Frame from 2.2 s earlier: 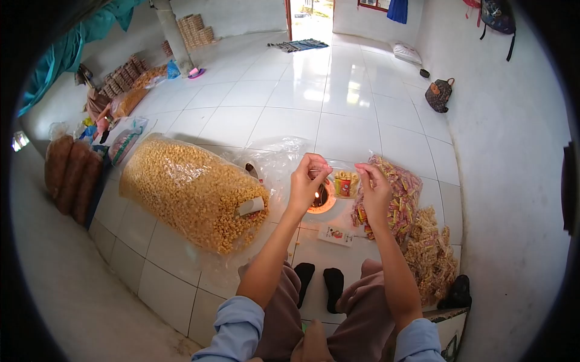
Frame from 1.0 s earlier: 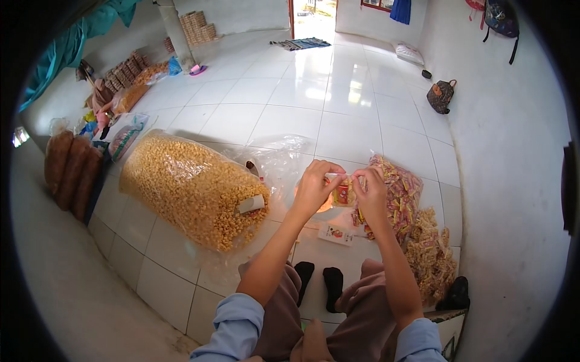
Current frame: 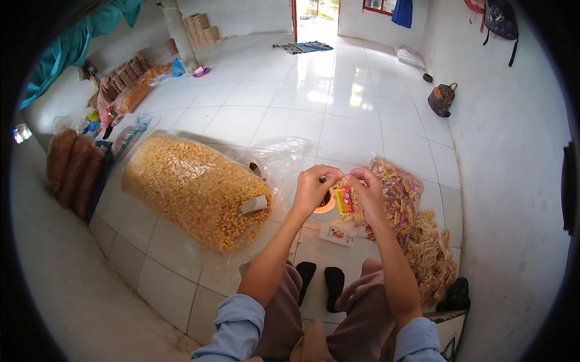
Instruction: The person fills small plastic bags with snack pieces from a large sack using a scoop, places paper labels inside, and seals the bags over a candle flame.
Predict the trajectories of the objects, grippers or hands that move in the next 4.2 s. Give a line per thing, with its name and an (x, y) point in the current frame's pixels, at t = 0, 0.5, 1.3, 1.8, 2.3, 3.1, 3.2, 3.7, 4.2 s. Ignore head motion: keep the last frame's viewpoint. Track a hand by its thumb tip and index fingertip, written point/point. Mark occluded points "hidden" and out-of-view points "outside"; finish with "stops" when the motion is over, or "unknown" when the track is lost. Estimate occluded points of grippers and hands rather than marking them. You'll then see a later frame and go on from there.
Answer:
small snack bag with red and yellow label: (348, 199) (335, 205) (317, 222) (317, 222) (322, 221) (324, 216) (323, 215) (325, 210) (328, 209)
left hand: (338, 175)/(337, 173) (323, 180)/(324, 178) (308, 210)/(308, 210) (310, 210)/(310, 211) (312, 210)/(312, 211) (308, 208)/(307, 208) (307, 208)/(304, 208) (308, 205)/(302, 207) (313, 202)/(306, 203)
right hand: (347, 176)/(348, 177) (342, 178)/(340, 178) (319, 210)/(317, 208) (320, 209)/(318, 210) (323, 207)/(323, 209) (322, 204)/(323, 205) (323, 203)/(323, 205) (324, 198)/(323, 199) (329, 195)/(329, 197)

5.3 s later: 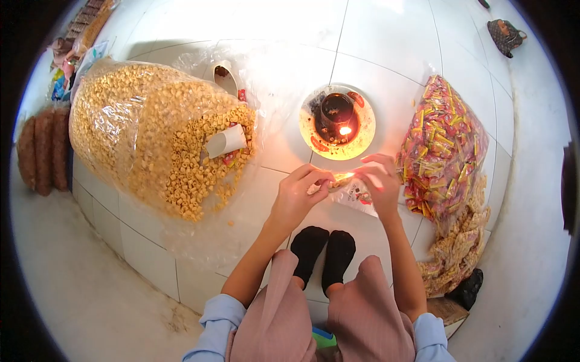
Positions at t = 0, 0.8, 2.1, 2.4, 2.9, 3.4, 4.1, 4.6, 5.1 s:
small snack bag with red and yellow label: (342, 182) (336, 183) (344, 163) (345, 160) (349, 161) (353, 161) (340, 176) outside outside
left hand: (326, 183)/(329, 177) (323, 166)/(328, 163) (324, 143)/(325, 144) (325, 141)/(326, 140) (332, 140)/(321, 138) (340, 140)/(321, 141) (318, 151)/(310, 149) unknown
right hand: (359, 176)/(359, 168) (350, 168)/(348, 161) (357, 141)/(355, 140) (356, 138)/(355, 138) (364, 139)/(363, 138) (369, 141)/(367, 140) (356, 150)/(356, 148) outside unknown

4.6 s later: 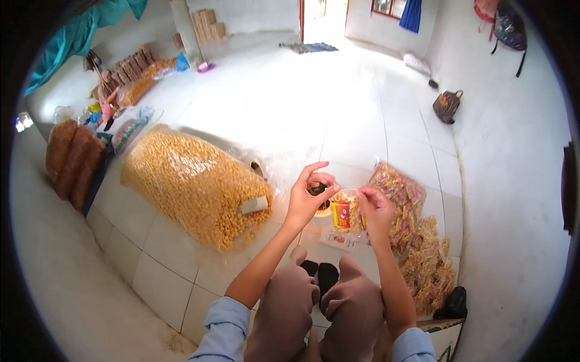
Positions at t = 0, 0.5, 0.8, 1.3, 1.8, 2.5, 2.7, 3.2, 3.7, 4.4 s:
small snack bag with red and yellow label: (346, 213) (358, 203) (349, 202) (365, 206) (437, 220) (430, 269) (434, 268) hidden hidden hidden
small clear plastic bag without label: hidden hidden hidden hidden hidden hidden hidden hidden (330, 234) (318, 230)
left hand: (335, 187)/(322, 162) (323, 168)/(311, 155) (339, 177)/(326, 165) (368, 188)/(366, 183) (435, 213)/(436, 217) (430, 270)/(431, 263) (431, 265)/(432, 262) (367, 235)/(367, 236) (303, 235)/(303, 232) (313, 232)/(312, 230)
right hand: (357, 194)/(358, 191) (377, 184)/(378, 181) (369, 184)/(368, 182) (387, 187)/(383, 190) (436, 222)/(435, 218) (428, 274)/(430, 277) (434, 273)/(436, 275) (378, 240)/(377, 243) (330, 241)/(333, 234) (322, 237)/(329, 230)

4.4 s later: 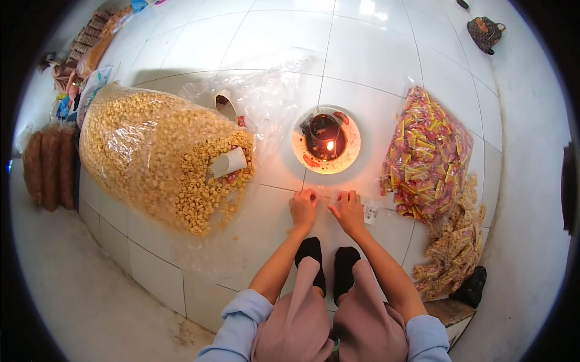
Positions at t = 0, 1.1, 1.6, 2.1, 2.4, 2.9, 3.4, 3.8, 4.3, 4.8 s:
small clear plastic bag without label: (325, 196) (484, 256) (373, 311) (375, 293) (369, 298) (351, 310) (337, 305) (318, 310) (241, 295) (199, 254)
left hand: (318, 198)/(315, 196) (325, 346)/(249, 312) (355, 312)/(325, 301) (349, 311)/(340, 298) (343, 304)/(341, 292) (288, 304)/(285, 286) (267, 278)/(260, 273) (311, 318)/(313, 339) (237, 290)/(222, 298) (198, 254)/(179, 248)
right hand: (331, 208)/(341, 198) (521, 262)/(546, 217) (403, 310)/(431, 307) (407, 284)/(388, 275) (391, 297)/(369, 290) (427, 323)/(424, 283) (431, 330)/(426, 284) (328, 298)/(318, 276) (252, 294)/(241, 282) (213, 249)/(204, 236)

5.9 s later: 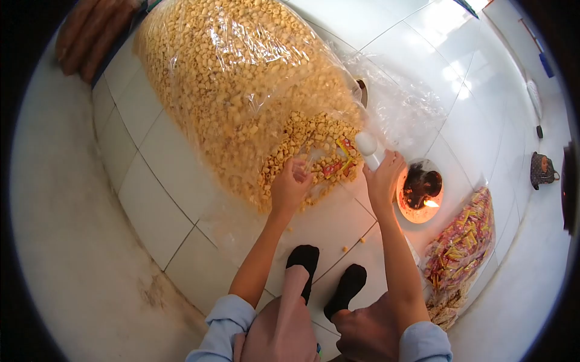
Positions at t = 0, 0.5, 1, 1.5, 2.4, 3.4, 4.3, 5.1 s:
small clear plastic bag without label: (302, 173) (288, 168) (287, 170) (305, 160) (308, 158) (283, 158) (308, 155) (305, 154)
white plastic scoop: (370, 150) (322, 144) (320, 152) (351, 134) (332, 141) (324, 151) (342, 137) (325, 147)
left hand: (312, 174)/(302, 165) (298, 171)/(288, 163) (297, 174)/(287, 164) (313, 165)/(302, 143) (320, 165)/(306, 141) (296, 160)/(280, 140) (312, 166)/(304, 141) (313, 162)/(302, 145)
right hand: (368, 164)/(386, 146) (330, 158)/(331, 135) (328, 166)/(328, 140) (371, 152)/(369, 115) (371, 144)/(349, 117) (339, 166)/(336, 137) (368, 151)/(356, 117) (321, 159)/(330, 134)

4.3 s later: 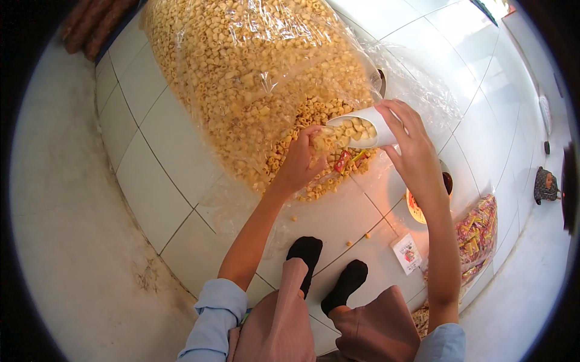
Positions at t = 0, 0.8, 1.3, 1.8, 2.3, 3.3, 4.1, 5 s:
small clear plastic bag without label: (321, 145) (318, 143) (340, 142) (412, 173) (364, 142) (408, 159) (467, 185) (496, 324)
white plastic scoop: (364, 129) (340, 138) (343, 144) (347, 150) stops
left hand: (324, 156)/(318, 130) (326, 152)/(316, 134) (349, 155)/(337, 128) (416, 152)/(406, 91) (360, 107)/(353, 102) (401, 107)/(394, 104) (471, 202)/(469, 140) (483, 333)/(494, 315)
right hand: (389, 147)/(381, 110) (336, 150)/(348, 125) (357, 148)/(361, 134) (459, 146)/(464, 144) (364, 160)/(389, 117) (447, 166)/(452, 115) (512, 177)/(507, 157) (504, 331)/(506, 327)

